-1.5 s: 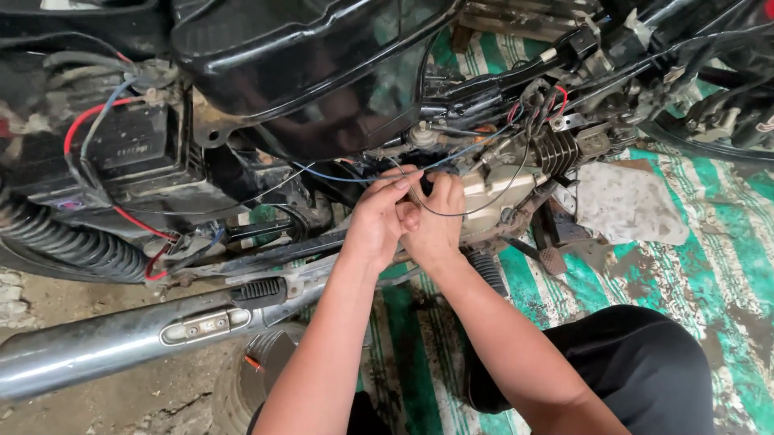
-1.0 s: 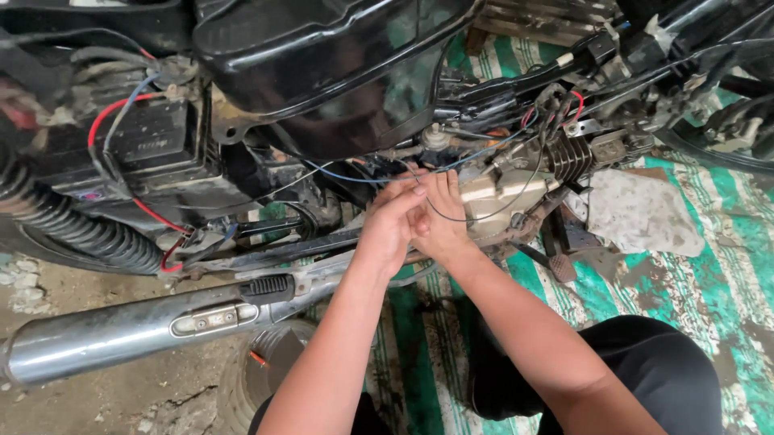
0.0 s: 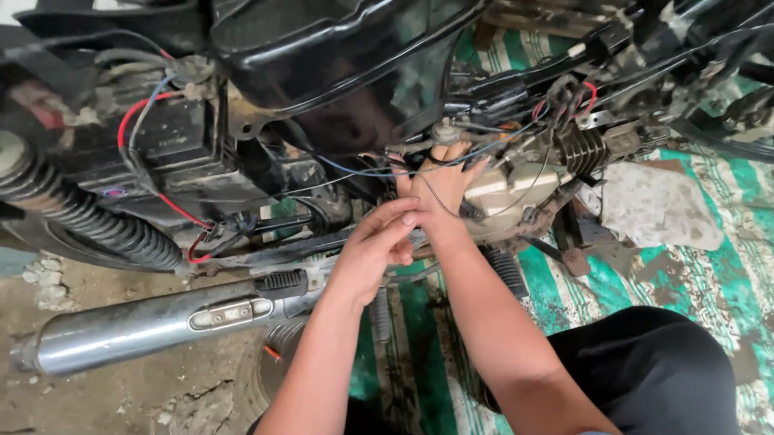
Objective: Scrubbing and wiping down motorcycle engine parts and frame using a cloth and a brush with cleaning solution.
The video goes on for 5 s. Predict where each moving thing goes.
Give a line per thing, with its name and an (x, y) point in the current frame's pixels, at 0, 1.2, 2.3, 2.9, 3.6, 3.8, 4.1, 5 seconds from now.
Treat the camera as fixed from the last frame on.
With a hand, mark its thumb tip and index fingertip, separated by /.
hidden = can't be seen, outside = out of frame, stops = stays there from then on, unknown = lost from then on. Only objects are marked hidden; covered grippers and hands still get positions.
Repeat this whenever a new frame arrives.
dark cloth rag: (417, 158) (453, 181) (458, 172) (465, 169) (484, 178) (639, 128) (584, 115) (466, 88)
left hand: (412, 218)/(417, 205) (404, 213)/(414, 207) (391, 208)/(401, 199) (383, 208)/(393, 199) (402, 199)/(410, 191) (398, 208)/(412, 200) (388, 215)/(402, 205) (351, 230)/(365, 220)
right hand: (389, 172)/(445, 133) (412, 228)/(454, 180) (456, 196)/(486, 149) (465, 188)/(489, 155) (545, 157)/(547, 158) (706, 106)/(711, 103) (545, 58)/(525, 56) (490, 121)/(504, 82)

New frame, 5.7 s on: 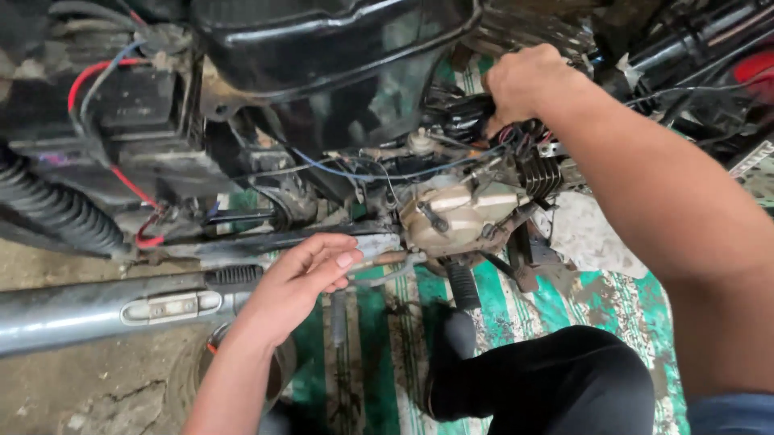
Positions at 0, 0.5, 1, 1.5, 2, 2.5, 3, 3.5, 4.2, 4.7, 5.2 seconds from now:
dark cloth rag: (475, 111) (493, 156) (513, 204) (465, 179) (457, 248) (368, 239) (375, 235) (289, 227) (242, 236) (323, 219) (356, 236)
left hand: (343, 259)/(354, 250) (312, 372)/(320, 416) (278, 354)/(314, 378) (380, 401)/(376, 404) outside/(369, 429) outside/(379, 423) (371, 434)/(366, 430) outside/(368, 433) outside/(369, 424) (358, 434)/(339, 404) outside/(359, 416)

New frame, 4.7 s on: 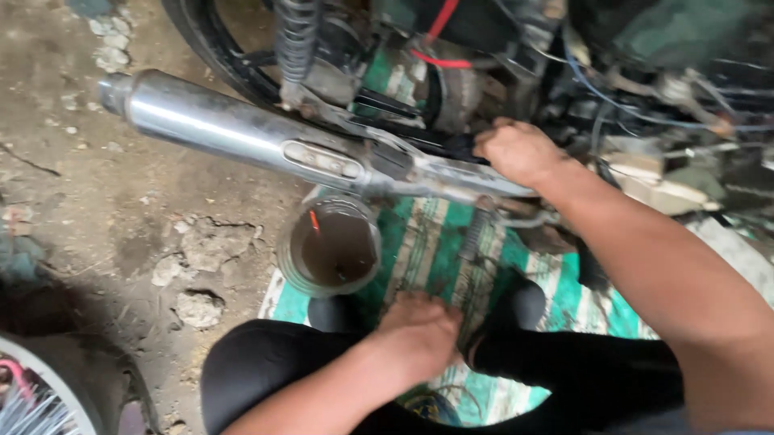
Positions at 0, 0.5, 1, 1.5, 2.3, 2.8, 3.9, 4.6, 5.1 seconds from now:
dark cloth rag: (462, 146) (495, 175) (404, 219) (322, 251) hidden hidden hidden hidden hidden
clear plastic container of cleaning solution: (329, 244) (329, 244) (329, 244) (329, 244) (424, 258) (502, 280) (698, 427) outside outside
left hand: (458, 358)/(440, 325) (470, 375)/(454, 343) (458, 404)/(440, 376) (446, 397)/(426, 378) (521, 378)/(513, 347) outside/(636, 411) outside/(650, 415) outside outside/(634, 431)
right hand: (487, 157)/(479, 153) (520, 193)/(507, 172) (444, 222)/(412, 205) (358, 265)/(379, 252) (447, 298)/(456, 300) (531, 315)/(520, 322) outside (587, 413)/(578, 398) (616, 415)/(619, 412)

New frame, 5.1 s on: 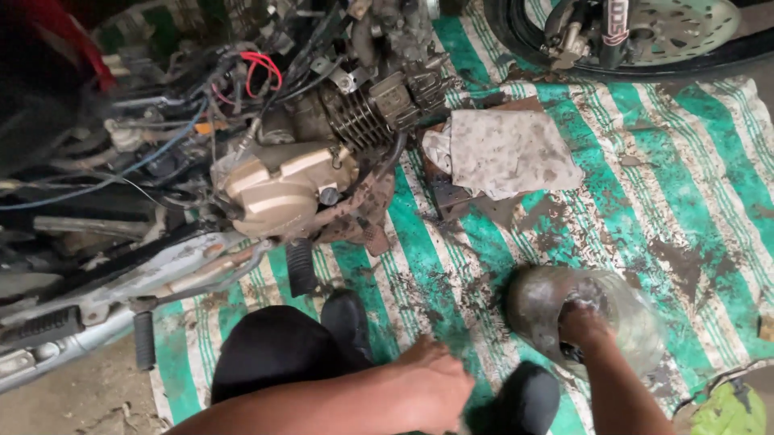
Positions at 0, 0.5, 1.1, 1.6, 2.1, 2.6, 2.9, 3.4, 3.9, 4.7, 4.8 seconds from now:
teal and black toothbrush: hidden hidden (601, 330) (618, 339) (598, 320) (596, 319) (617, 275) (627, 300) (702, 370) (606, 432) outside
left hand: (453, 431)/(442, 397) (459, 417)/(446, 389) (452, 426)/(442, 400) (452, 427)/(443, 394) (438, 417)/(447, 366) (425, 405)/(437, 360) (410, 383)/(429, 342) (411, 355)/(434, 319) (449, 318)/(488, 285) (427, 327)/(448, 295) (420, 324)/(439, 293)
right hand: (567, 329)/(575, 320) (552, 322)/(553, 314) (597, 320)/(592, 326) (610, 338)/(611, 332) (611, 318)/(614, 309) (617, 313)/(615, 302) (616, 294)/(614, 277) (655, 337)/(639, 317) (668, 411)/(698, 382) outside outside

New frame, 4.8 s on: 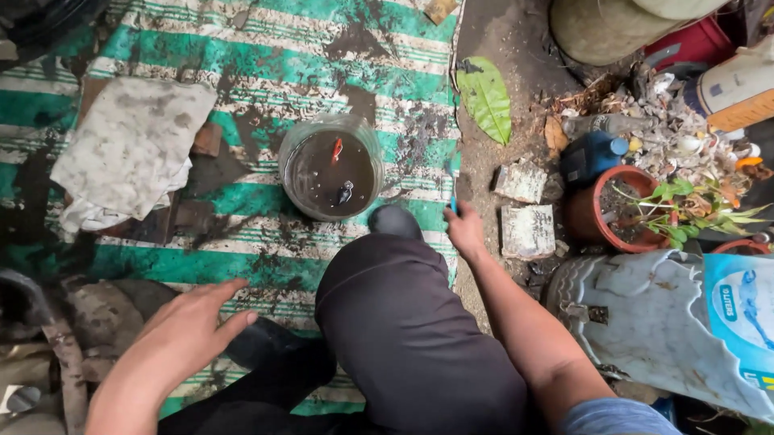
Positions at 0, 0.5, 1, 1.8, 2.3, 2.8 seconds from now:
teal and black toothbrush: (453, 201) (412, 157) (338, 138) (371, 153) (352, 155) (345, 147)
left hand: (249, 317)/(239, 283) (255, 296)/(254, 269) (264, 288)/(273, 269) (295, 321)/(293, 308) (298, 313)/(284, 299) (292, 311)/(279, 294)
right hand: (447, 211)/(448, 208) (428, 176)/(416, 176) (359, 147)/(363, 151) (387, 137)/(386, 153) (373, 132)/(356, 156) (365, 125)/(346, 150)

